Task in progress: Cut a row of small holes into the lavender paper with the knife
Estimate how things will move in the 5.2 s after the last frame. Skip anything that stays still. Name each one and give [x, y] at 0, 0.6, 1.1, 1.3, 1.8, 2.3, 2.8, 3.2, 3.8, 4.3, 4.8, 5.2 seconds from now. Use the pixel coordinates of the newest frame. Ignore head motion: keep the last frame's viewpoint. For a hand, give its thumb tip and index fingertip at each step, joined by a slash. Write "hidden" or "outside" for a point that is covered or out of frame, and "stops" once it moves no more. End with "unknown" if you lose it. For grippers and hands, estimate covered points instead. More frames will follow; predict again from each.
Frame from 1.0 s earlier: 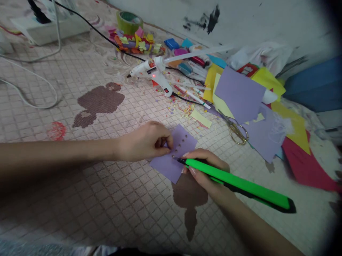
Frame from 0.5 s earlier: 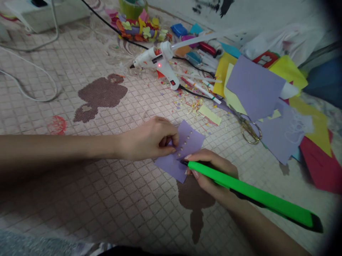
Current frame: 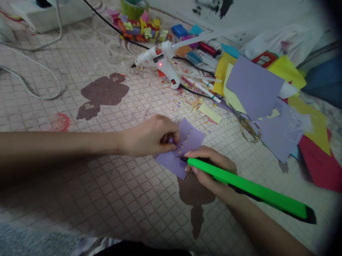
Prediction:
green utility knife: [246, 187] [245, 188] [252, 184] [251, 184] [250, 179] [252, 180] [246, 185] [245, 182] [244, 183] [241, 178] stops
small lavender paper with a row of holes: [181, 148] [181, 148] [181, 145] [180, 146] [176, 144] [175, 147] [173, 151] stops
left hand: [174, 146]/[176, 146] [174, 145]/[177, 146] [173, 144]/[175, 145] [170, 145]/[173, 147] [169, 132]/[172, 133] [176, 128]/[179, 119] [172, 158]/[192, 150] [170, 163]/[191, 151] stops

